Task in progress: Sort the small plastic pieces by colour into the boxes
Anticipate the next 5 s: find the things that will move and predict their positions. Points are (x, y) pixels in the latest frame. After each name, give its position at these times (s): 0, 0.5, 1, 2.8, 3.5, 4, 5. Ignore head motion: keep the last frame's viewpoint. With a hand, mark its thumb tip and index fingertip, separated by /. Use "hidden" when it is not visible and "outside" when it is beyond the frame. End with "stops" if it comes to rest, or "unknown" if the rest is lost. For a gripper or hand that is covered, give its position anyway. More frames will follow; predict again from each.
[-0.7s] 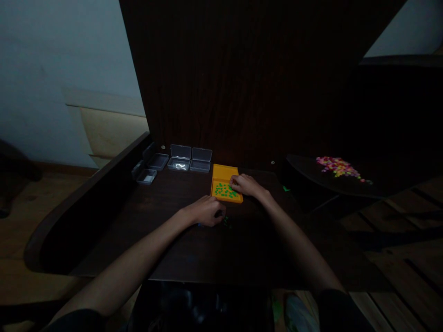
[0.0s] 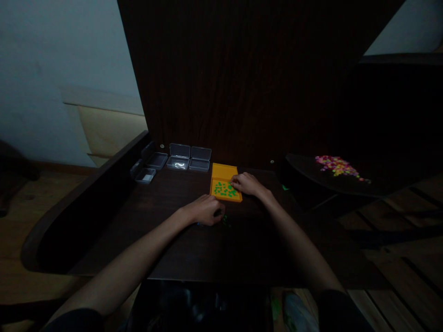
left hand: (219, 216)/(222, 218) (219, 217)/(222, 218) (219, 217)/(222, 217) (213, 178)/(215, 180) (218, 218)/(224, 218) (223, 224)/(225, 224) (224, 224)/(225, 226)
right hand: (233, 184)/(232, 185) (237, 185)/(230, 182) (233, 183)/(229, 183) (228, 219)/(225, 218) (232, 218)/(231, 214) (231, 190)/(230, 189) (231, 185)/(227, 184)

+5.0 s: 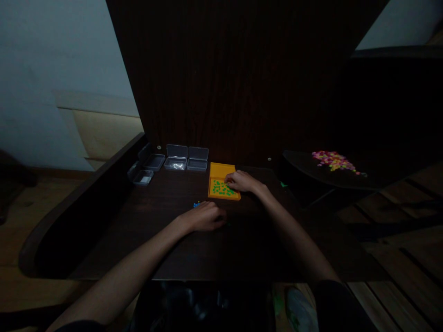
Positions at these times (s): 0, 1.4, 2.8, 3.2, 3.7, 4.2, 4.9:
bunch of green plastic pieces: hidden hidden (230, 213) (226, 183) (223, 189) (223, 189) hidden
left hand: (223, 223)/(224, 225) (222, 222)/(220, 222) (216, 186)/(214, 185) (213, 185)/(209, 186) (211, 188)/(212, 188) (202, 182)/(207, 181) (203, 192)/(212, 189)
right hand: (230, 184)/(225, 183) (231, 189)/(225, 187) (231, 215)/(228, 215) (228, 184)/(225, 183) (223, 181)/(220, 181) (236, 181)/(230, 179) (239, 189)/(235, 187)

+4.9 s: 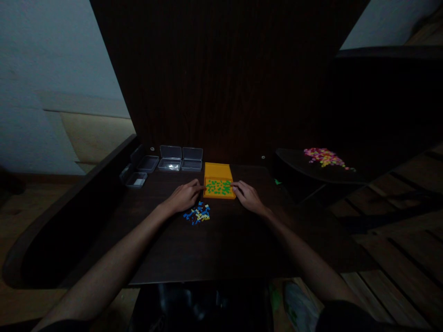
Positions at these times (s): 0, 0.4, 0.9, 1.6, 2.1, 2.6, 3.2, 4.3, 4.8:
left hand: (198, 193)/(207, 189) (192, 192)/(206, 189) (188, 194)/(207, 189) (191, 194)/(207, 188) (191, 194)/(207, 189) (191, 195)/(207, 189) (195, 195)/(205, 190) (205, 197)/(206, 191) (205, 199)/(206, 189)
right hand: (234, 188)/(230, 186) (235, 188)/(231, 186) (235, 188)/(231, 186) (236, 185)/(233, 181) (232, 175)/(232, 174) (228, 177)/(229, 175) (228, 176)/(231, 174) stops

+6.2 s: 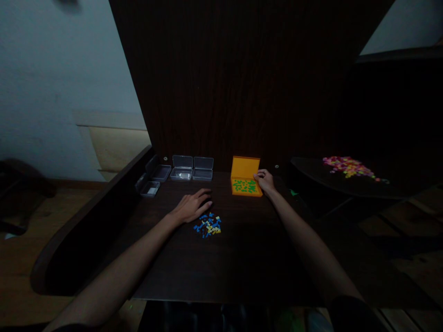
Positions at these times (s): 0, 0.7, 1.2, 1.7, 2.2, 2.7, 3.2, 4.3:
clear plastic hinged box: (203, 169) (203, 169) (204, 169) (207, 173) (206, 173) (208, 173) (210, 178) (214, 180)
pile of blue and yellow plastic pieces: (208, 225) (208, 225) (208, 225) (204, 226) (207, 224) (220, 225) (226, 227) (226, 227)
left hand: (211, 203)/(212, 200) (201, 192)/(202, 180) (198, 184)/(202, 181) (198, 189)/(204, 185) (198, 189)/(204, 185) (198, 192)/(205, 186) (200, 197)/(209, 189) (203, 199)/(212, 192)
right hand: (254, 175)/(256, 173) (266, 179)/(264, 178) (231, 212)/(226, 212) (197, 227)/(195, 219) (196, 233)/(187, 221) (212, 234)/(204, 220) (232, 210)/(222, 205) (239, 196)/(227, 199)

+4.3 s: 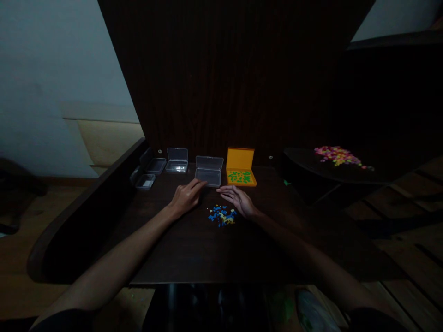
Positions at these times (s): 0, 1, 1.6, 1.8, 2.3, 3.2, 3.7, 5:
clear plastic hinged box: (208, 171) (217, 182) (214, 174) (213, 175) (213, 175) (216, 177) stops
left hand: (199, 190)/(207, 182) (208, 188)/(209, 178) (210, 191)/(206, 170) stops
right hand: (233, 186)/(222, 189) (229, 187)/(228, 183) (229, 195)/(228, 194) (230, 203)/(227, 200) (231, 199)/(228, 200) (236, 209)/(232, 207) (235, 209)/(232, 208) (236, 202)/(233, 201)

